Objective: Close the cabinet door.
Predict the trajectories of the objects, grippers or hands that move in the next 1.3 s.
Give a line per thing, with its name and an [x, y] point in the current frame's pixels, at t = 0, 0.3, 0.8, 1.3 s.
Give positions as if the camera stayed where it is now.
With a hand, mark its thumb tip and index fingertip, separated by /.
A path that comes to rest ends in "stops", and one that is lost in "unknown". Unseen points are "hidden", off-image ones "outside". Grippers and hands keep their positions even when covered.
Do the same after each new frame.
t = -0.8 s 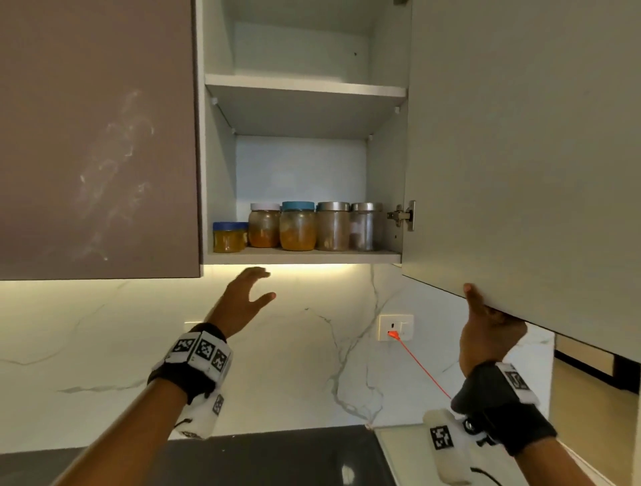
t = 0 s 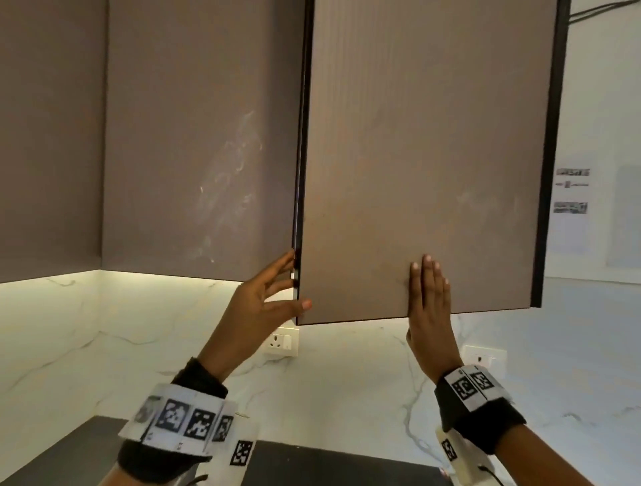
brown cabinet door: [426, 155] [420, 164] [417, 178] [416, 191]
left hand: [317, 299]/[295, 244] [298, 287]/[283, 249] [332, 291]/[304, 249] [329, 284]/[306, 249]
right hand: [432, 329]/[420, 261] [395, 304]/[399, 258] [373, 298]/[384, 258] [391, 290]/[379, 259]

